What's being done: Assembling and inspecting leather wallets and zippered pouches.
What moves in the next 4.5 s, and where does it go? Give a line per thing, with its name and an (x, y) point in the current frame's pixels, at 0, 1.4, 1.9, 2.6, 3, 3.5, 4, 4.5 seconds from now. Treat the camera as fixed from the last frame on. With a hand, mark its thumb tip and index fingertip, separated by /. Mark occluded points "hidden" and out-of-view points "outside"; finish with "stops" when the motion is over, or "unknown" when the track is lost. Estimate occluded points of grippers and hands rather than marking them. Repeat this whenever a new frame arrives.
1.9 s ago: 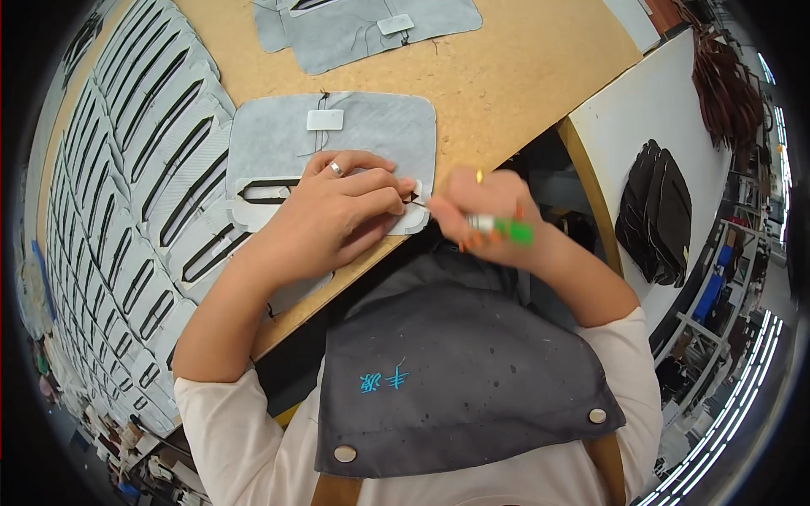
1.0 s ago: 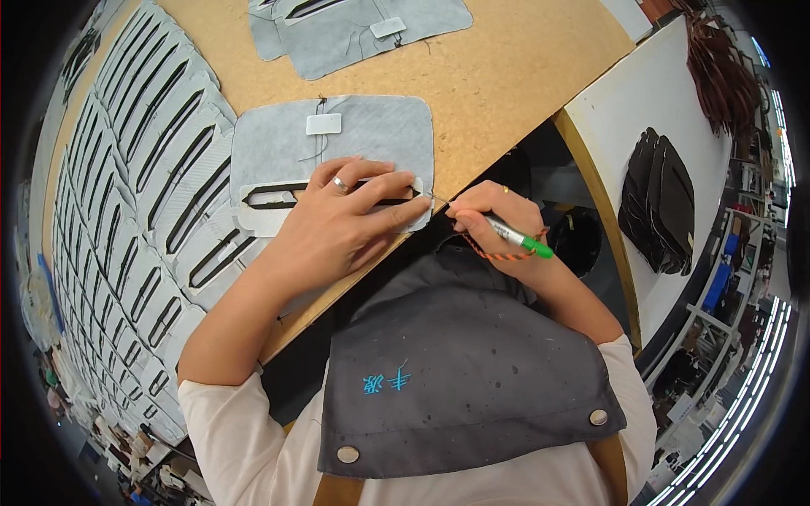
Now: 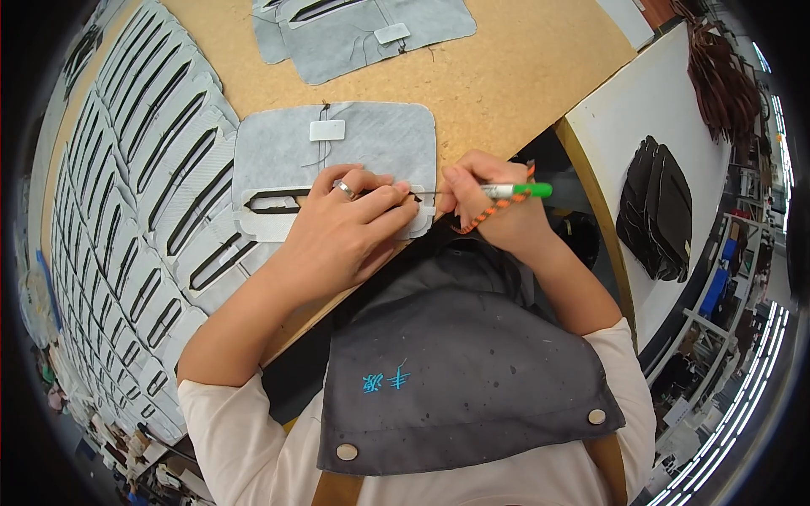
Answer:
green-handled awl with orange cord: (499, 191) (724, 278) (619, 233) (584, 190) (505, 127) (477, 102) (496, 234) (505, 201)
grey slotted pouch panel: (377, 22) (377, 22) (371, 9) (397, 64) (342, 193) (344, 201) stops
left hand: (384, 241)/(413, 209) (344, 117)/(352, 99) (384, 50)/(394, 39) (291, 125)/(327, 90) (376, 183)/(396, 161) (386, 199)/(407, 179) (377, 203)/(405, 178) (378, 204)/(411, 185)
right hand: (443, 179)/(446, 192) (734, 251)/(730, 243) (600, 191)/(597, 177) (551, 171)/(549, 149) (464, 133)/(451, 142) (437, 115)/(437, 131) (449, 217)/(462, 207) (463, 196)/(466, 186)

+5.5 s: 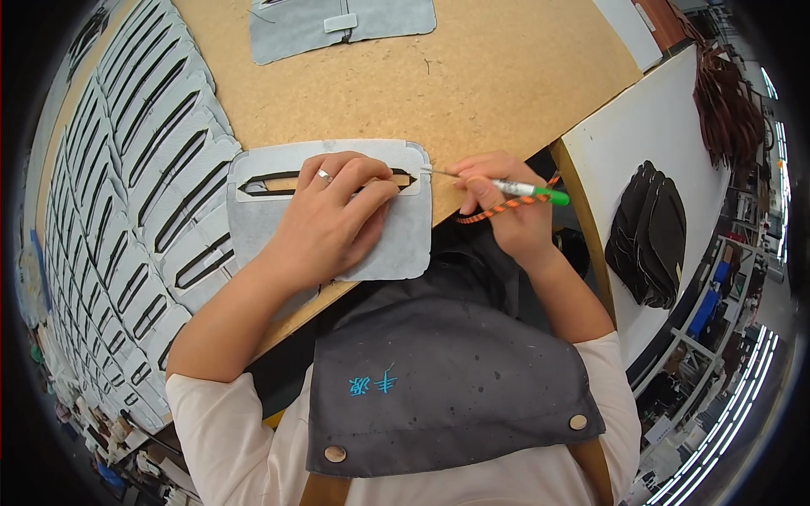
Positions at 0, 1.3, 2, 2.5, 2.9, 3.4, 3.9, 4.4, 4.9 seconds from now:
green-handled awl with orange cord: (514, 187) (500, 189) (505, 167) (493, 170) (518, 174) (601, 216) (567, 199) (503, 147) (489, 262)
grey slotted pouch panel: (330, 210) (330, 210) (330, 210) (330, 210) (330, 210) (332, 209) (337, 150) (343, 158) (343, 158)
left hand: (364, 216)/(403, 188) (367, 216)/(406, 176) (370, 207)/(393, 187) (369, 216)/(402, 195) (368, 209)/(391, 189) (337, 159)/(334, 135) (311, 213)/(317, 213) (394, 209)/(406, 196) (386, 211)/(405, 198)
right hand: (466, 182)/(462, 174) (453, 181)/(452, 178) (464, 163)/(456, 163) (446, 176)/(445, 178) (472, 181)/(466, 186) (563, 193)/(551, 187) (532, 178)/(526, 160) (466, 149)/(455, 160) (449, 241)/(455, 231)

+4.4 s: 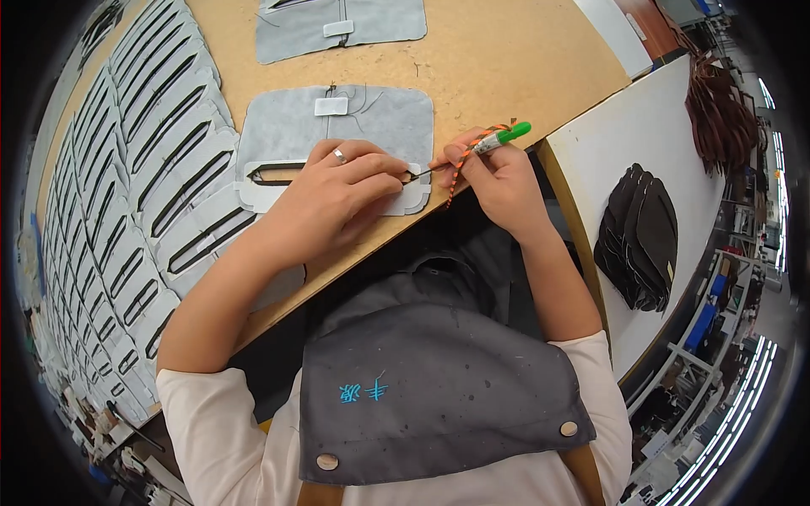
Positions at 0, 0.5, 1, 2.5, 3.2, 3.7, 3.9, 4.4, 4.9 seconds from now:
green-handled awl with orange cord: (487, 144) (473, 258) (489, 223) (492, 222) (483, 119) stops
left hand: (381, 204)/(393, 191) (374, 207)/(392, 193) (369, 208)/(399, 189) (353, 212)/(367, 194) (375, 251)/(392, 216) (384, 250)/(402, 217) (384, 246)/(402, 214) (381, 250)/(401, 218) (377, 255)/(398, 217)
right hand: (452, 146)/(442, 158) (435, 237)/(441, 227) (447, 209)/(452, 201) (450, 213)/(455, 202) (430, 204)/(423, 191) (425, 192)/(424, 180) (424, 188)/(424, 178) (427, 191)/(428, 176) (434, 204)/(413, 188)

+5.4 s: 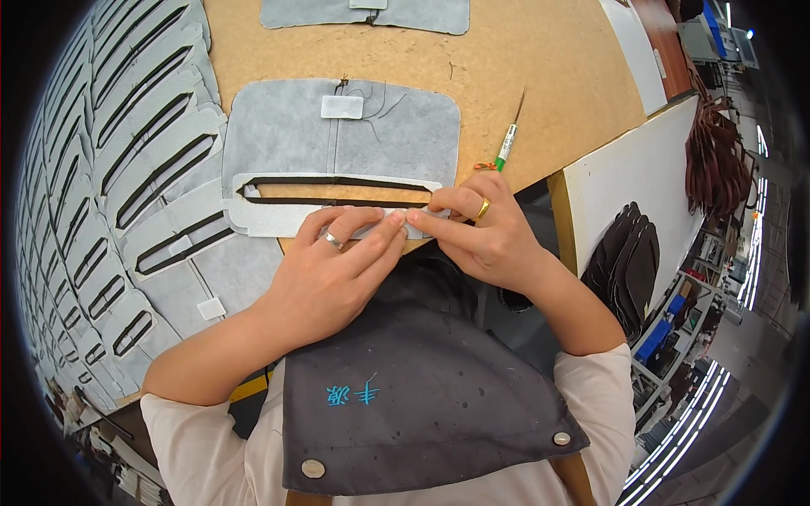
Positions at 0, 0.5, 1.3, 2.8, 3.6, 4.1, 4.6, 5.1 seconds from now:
left hand: (364, 267)/(400, 231) (364, 268)/(399, 233) (366, 267)/(397, 223) (378, 232)/(410, 211) (368, 231)/(400, 201) (375, 226)/(396, 201) (370, 226)/(388, 201) (369, 226)/(383, 208)

